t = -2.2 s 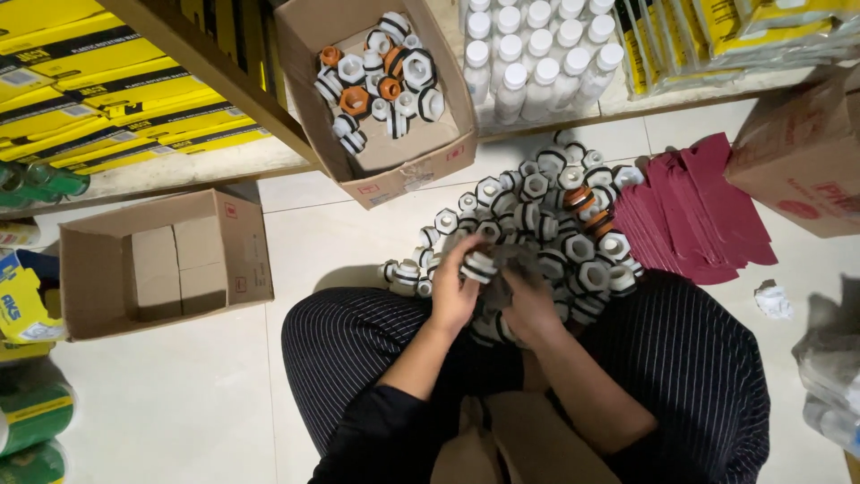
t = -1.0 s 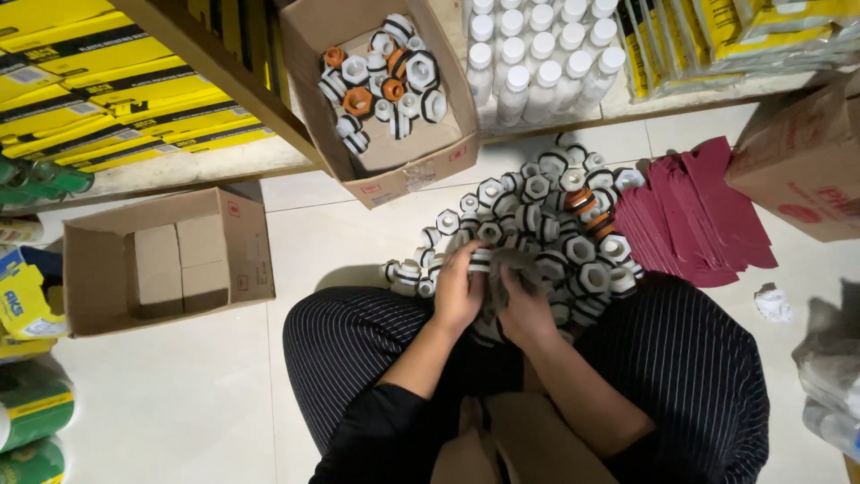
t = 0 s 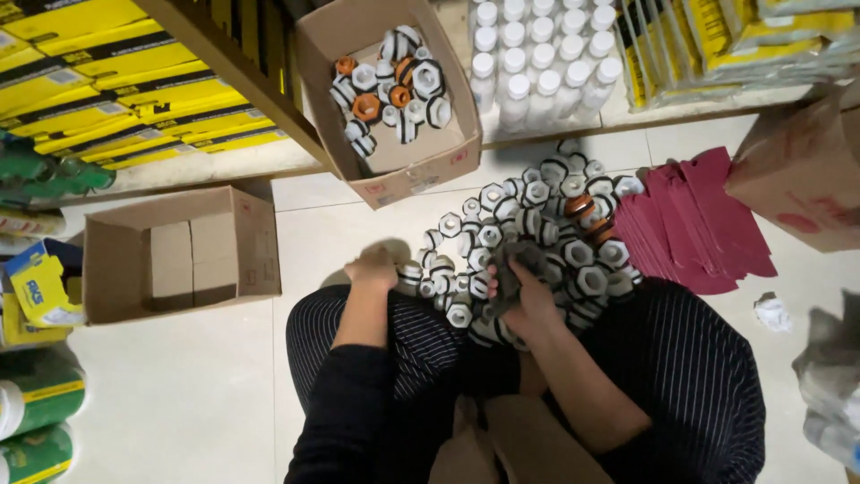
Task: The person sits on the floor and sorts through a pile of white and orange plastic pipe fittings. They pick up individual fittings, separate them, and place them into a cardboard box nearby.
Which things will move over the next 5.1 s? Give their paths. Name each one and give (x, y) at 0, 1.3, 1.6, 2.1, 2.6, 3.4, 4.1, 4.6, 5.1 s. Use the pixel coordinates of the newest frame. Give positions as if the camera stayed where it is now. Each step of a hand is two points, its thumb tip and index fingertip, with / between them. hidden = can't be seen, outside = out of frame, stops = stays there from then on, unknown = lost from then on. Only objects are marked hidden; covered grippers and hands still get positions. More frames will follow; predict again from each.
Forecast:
grey cleaning cloth: (517, 272) (500, 271) (495, 276) (493, 281) (508, 277) (497, 272) (491, 275) (499, 272) (483, 292)
small white fitting with black rings: (387, 269) (474, 272) (466, 272) (469, 276) (475, 277) (475, 262) (471, 264) (474, 268) (465, 282)
left hand: (387, 279)/(382, 253) (472, 262)/(486, 272) (456, 253)/(473, 267) (463, 263)/(464, 279) (483, 278)/(485, 266) (461, 259)/(463, 256) (465, 269)/(468, 251) (462, 262)/(471, 263) (453, 260)/(471, 271)
right hand: (508, 255)/(496, 264) (494, 261)/(494, 295) (486, 258)/(480, 282) (484, 262)/(484, 286) (504, 272)/(491, 278) (467, 263)/(491, 260) (477, 268)/(488, 258) (498, 267)/(499, 248) (489, 301)/(468, 280)

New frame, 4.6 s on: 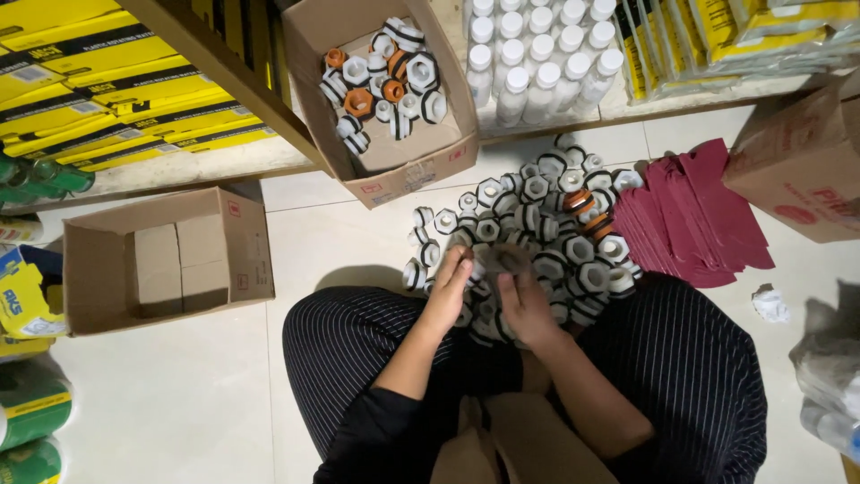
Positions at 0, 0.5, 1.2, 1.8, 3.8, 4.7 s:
grey cleaning cloth: (503, 268) (486, 288) (524, 269) (508, 263) (505, 274) (489, 279)
small white fitting with black rings: (476, 263) (466, 278) (411, 194) (367, 125) stops
white fitting with black rings: hidden hidden hidden (440, 273) (464, 259) (466, 268)
left hand: (464, 259)/(473, 259) (454, 256)/(472, 267) (442, 175)/(379, 131) (442, 260)/(432, 266) (433, 242)/(442, 246) (460, 253)/(460, 254)
right hand: (503, 263)/(501, 244) (492, 297)/(470, 277) (530, 238)/(523, 257) (504, 247)/(504, 254) (505, 257)/(508, 258) (480, 275)/(493, 257)

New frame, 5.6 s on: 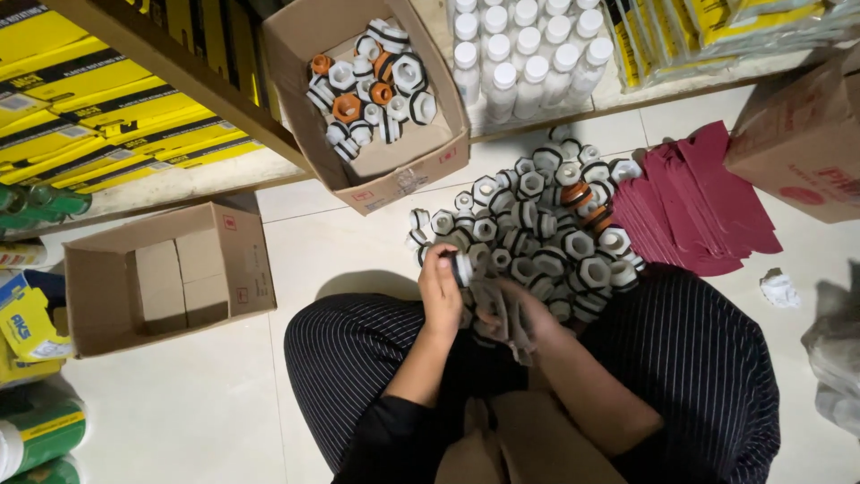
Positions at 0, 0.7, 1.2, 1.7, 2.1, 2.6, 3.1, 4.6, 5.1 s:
grey cleaning cloth: (503, 309) (483, 271) (498, 275) (487, 292) (496, 278) (492, 289) (495, 313) (559, 263) (534, 249)
white fitting with black rings: (460, 269) (471, 267) (472, 262) (467, 280) (473, 261) (473, 271) (480, 300) (442, 199) hidden
left hand: (435, 259)/(455, 251) (460, 252)/(470, 242) (456, 253)/(474, 243) (448, 248)/(473, 242) (458, 250)/(455, 252) (470, 262)/(466, 253) (472, 278)/(477, 275) (426, 189)/(444, 194) (487, 261)/(475, 238)
right hand: (492, 273)/(503, 270) (457, 282)/(485, 256) (472, 267)/(499, 259) (458, 295)/(482, 279) (487, 261)/(504, 271) (471, 298)/(493, 293) (471, 330)/(494, 309) (556, 253)/(555, 260) (555, 240)/(535, 245)

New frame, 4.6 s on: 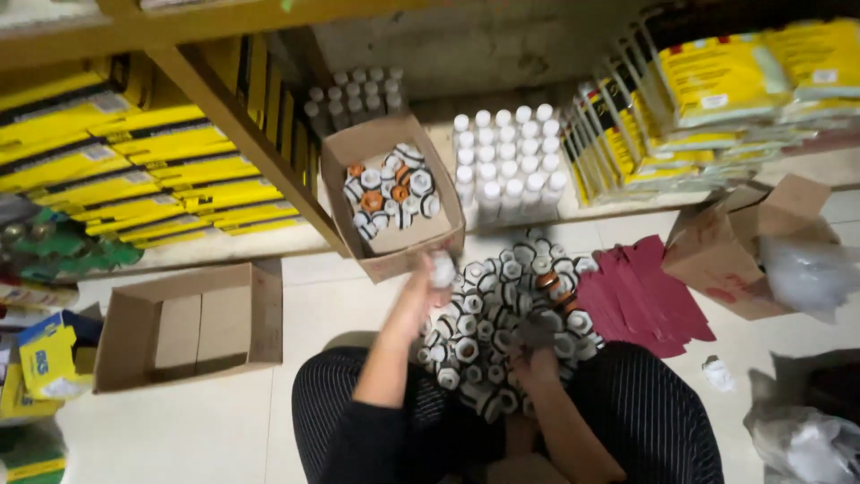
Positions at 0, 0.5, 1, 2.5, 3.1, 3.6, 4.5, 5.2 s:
grey cleaning cloth: (532, 336) (512, 322) (494, 324) (466, 335) (479, 337) (500, 327) (464, 343) (480, 343)
white fitting with black rings: hidden (463, 320) (459, 316) (451, 340) (469, 338) (466, 339) (453, 333) (468, 338)
left hand: (430, 262)/(443, 267) (473, 329)/(464, 310) (460, 316)/(461, 309) (430, 319)/(456, 327) (457, 328)/(457, 328) (456, 317)/(469, 319) (444, 315)/(463, 320) (461, 315)/(458, 319)
right hand: (530, 327)/(529, 333) (528, 315)/(513, 320) (506, 342)/(512, 335) (469, 352)/(458, 317) (471, 336)/(478, 332) (505, 307)/(521, 316) (455, 351)/(458, 334) (482, 350)/(480, 335)

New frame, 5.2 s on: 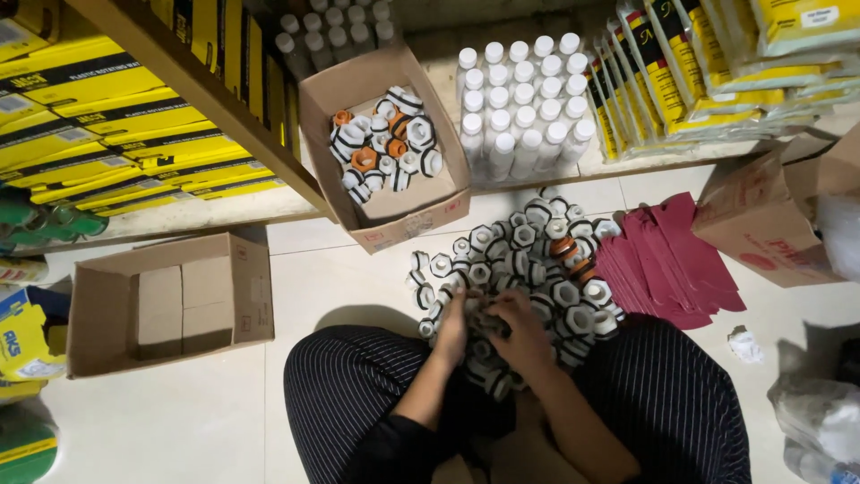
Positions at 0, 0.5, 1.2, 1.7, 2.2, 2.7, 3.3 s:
grey cleaning cloth: (489, 319) (503, 336) (503, 312) (502, 314) (479, 322) (492, 319) (514, 308)
white fitting with black rings: (474, 309) (487, 311) (488, 321) (482, 318) (465, 301) (470, 301) (407, 155)
left hand: (467, 285)/(463, 287) (484, 310)/(486, 296) (479, 321)/(482, 307) (461, 310)/(477, 304) (440, 290)/(466, 284) (469, 300)/(465, 288) (431, 223)/(357, 187)
right hand: (492, 326)/(490, 311) (493, 306)/(501, 300) (497, 293)/(513, 288) (496, 293)/(507, 288) (479, 334)/(470, 310) (489, 300)/(505, 301) (521, 276)/(544, 290)

